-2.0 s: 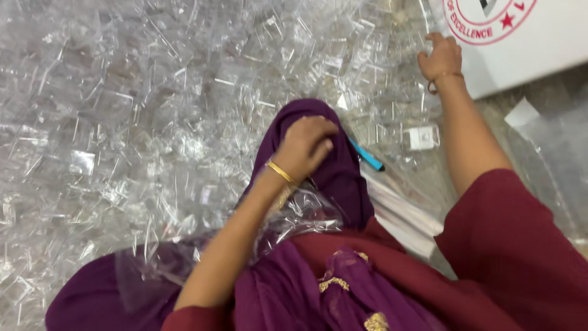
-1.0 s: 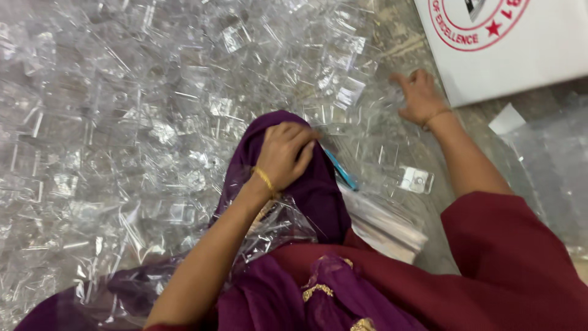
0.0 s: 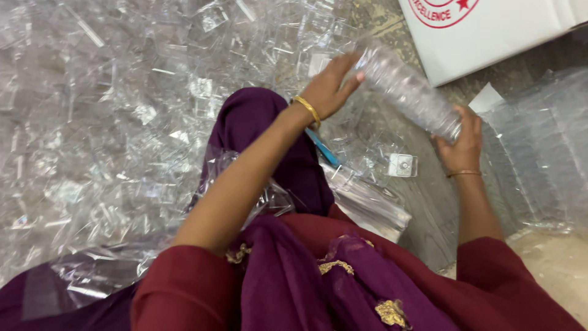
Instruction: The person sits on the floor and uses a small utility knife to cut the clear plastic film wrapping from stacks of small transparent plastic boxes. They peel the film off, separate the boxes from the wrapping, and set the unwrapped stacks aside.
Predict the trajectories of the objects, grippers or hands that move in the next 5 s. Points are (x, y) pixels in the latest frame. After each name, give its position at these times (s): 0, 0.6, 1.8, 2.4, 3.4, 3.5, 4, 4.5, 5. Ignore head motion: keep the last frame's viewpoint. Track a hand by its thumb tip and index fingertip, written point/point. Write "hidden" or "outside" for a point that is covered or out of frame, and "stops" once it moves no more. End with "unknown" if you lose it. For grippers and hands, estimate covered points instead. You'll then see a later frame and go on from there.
long stack of clear plastic boxes: (409, 91) (384, 49) (346, 145) (275, 178) (256, 186) (262, 186) (248, 187) (302, 170) (307, 172)
clear plastic film bag: (161, 241) (176, 223) (209, 159) (264, 156) (281, 156) (282, 155) (279, 146) (302, 138) (294, 154)
left hand: (365, 76)/(360, 52) (239, 129)/(218, 140) (331, 126)/(337, 114) (419, 156)/(422, 141) (473, 151)/(469, 145) (476, 147)/(470, 134) (447, 122)/(443, 97) (205, 179)/(238, 138) (235, 181)/(231, 138)
right hand: (433, 138)/(455, 106) (362, 125)/(384, 86) (386, 153)/(367, 114) (348, 195)/(334, 162) (346, 219)/(322, 173) (354, 227)/(326, 180) (384, 201)/(332, 183) (376, 149)/(355, 150) (381, 146)/(360, 154)

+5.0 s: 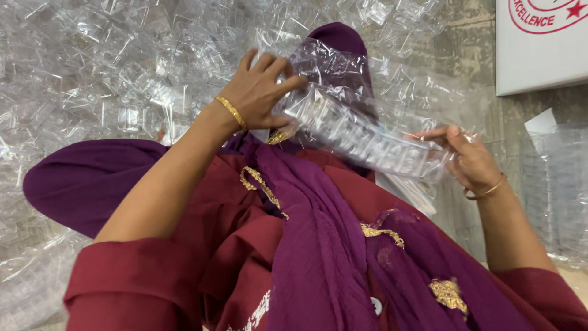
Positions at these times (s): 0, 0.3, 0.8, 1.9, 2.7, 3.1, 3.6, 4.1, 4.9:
long stack of clear plastic boxes: (363, 138) (350, 137) (349, 148) (317, 138) (282, 119) (264, 133) (285, 139) stops
clear plastic film bag: (367, 110) (362, 111) (349, 123) (331, 113) (312, 110) (305, 128) (315, 127) stops
small clear plastic box: hidden hidden hidden hidden hidden hidden (469, 104) (472, 100) (482, 88)
left hand: (291, 127)/(303, 82) (258, 75)/(237, 51) (273, 87)/(268, 77) (197, 69)/(189, 29) (373, 176)/(370, 169) (352, 192)/(351, 185) (206, 69)/(215, 58) (160, 75)/(165, 64) (156, 75)/(164, 66)
right hand: (451, 128)/(422, 134) (464, 120)/(435, 132) (465, 117)/(441, 135) (421, 109)/(411, 133) (433, 119)/(428, 117) (407, 165)/(450, 120) (425, 94)/(428, 69) (441, 23)/outside (391, 104)/(415, 67)

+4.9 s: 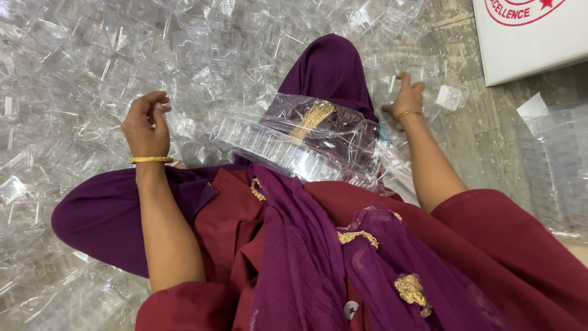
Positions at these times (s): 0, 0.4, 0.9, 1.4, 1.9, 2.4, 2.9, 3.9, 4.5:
small clear plastic box: (450, 97) (450, 97) (450, 97) (450, 97) (450, 97) (450, 97) (450, 97) (460, 65) hidden
right hand: (379, 108)/(397, 72) (406, 35)/outside (386, 47)/(397, 43) outside (393, 117)/(435, 69) (409, 83)/(436, 53) (405, 30)/outside (470, 60)/(514, 35) (370, 24)/(366, 14)

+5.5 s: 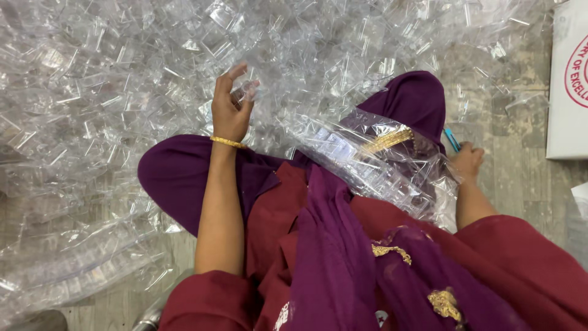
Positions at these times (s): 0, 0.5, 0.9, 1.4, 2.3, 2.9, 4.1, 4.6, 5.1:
teal utility knife: (453, 142) (481, 51) (315, 78) (307, 95) (304, 92) (309, 85) (312, 95) (316, 103) (319, 95)
small clear plastic box: (246, 90) (238, 84) (242, 94) (260, 100) (273, 87) (263, 89) (284, 86) (289, 89) (280, 90)
left hand: (254, 89)/(245, 66) (251, 83)/(242, 76) (251, 90)/(245, 83) (267, 99)/(267, 97) (268, 84)/(263, 65) (270, 91)/(264, 77) (271, 93)/(262, 67) (266, 86)/(267, 81) (262, 83)/(278, 87)
right hand: (445, 146)/(462, 135) (466, 60)/(477, 52) (312, 82)/(310, 72) (298, 103)/(298, 101) (289, 88)/(294, 95) (303, 89)/(302, 79) (300, 90)/(299, 74) (301, 96)/(297, 80) (299, 98)/(300, 80)

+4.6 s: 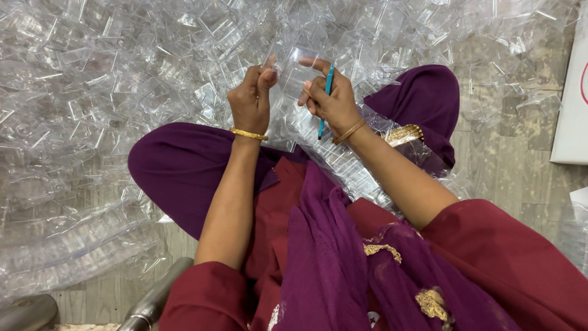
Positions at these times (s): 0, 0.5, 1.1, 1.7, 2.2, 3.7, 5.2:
teal utility knife: (327, 94) (333, 85) (329, 70) (316, 80) (314, 86) (312, 74) (313, 94)
small clear plastic box: (296, 74) (285, 74) (271, 83) (269, 87) (269, 87) (282, 77) (270, 81)
left hand: (271, 69)/(272, 62) (266, 65)/(284, 70) (257, 69)/(274, 72) (250, 69)/(271, 78) (249, 68)/(271, 78) (288, 98)/(273, 59) (258, 73)/(249, 44)
right hand: (307, 82)/(304, 63) (307, 84)/(308, 65) (321, 71)/(315, 65) (283, 108)/(317, 92) (284, 110)/(318, 97) (288, 95)/(298, 40) (288, 91)/(288, 91)

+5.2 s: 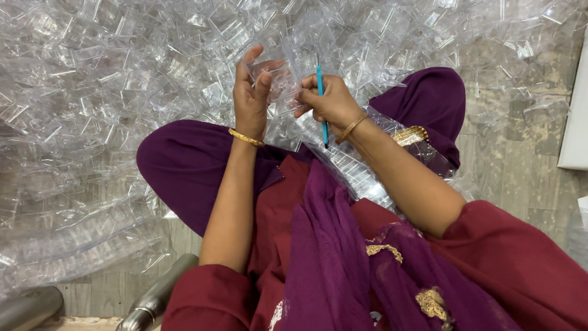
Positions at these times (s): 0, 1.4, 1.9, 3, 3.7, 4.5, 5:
teal utility knife: (322, 97) (346, 77) (358, 67) (363, 68) (369, 67) (378, 63) (327, 79)
small clear plastic box: (279, 83) (291, 60) (298, 67) (313, 58) (319, 58) (322, 60) (284, 69)
left hand: (268, 75)/(260, 46) (267, 41)/(279, 48) (281, 39)/(289, 47) (291, 81)/(300, 84) (292, 80)/(303, 79) (287, 73)/(296, 82) (290, 86)/(259, 36)
right hand: (297, 93)/(296, 93) (314, 74)/(319, 66) (332, 60)/(335, 33) (327, 76)/(338, 21) (333, 77)/(345, 24) (344, 64)/(362, 16) (305, 83)/(307, 45)

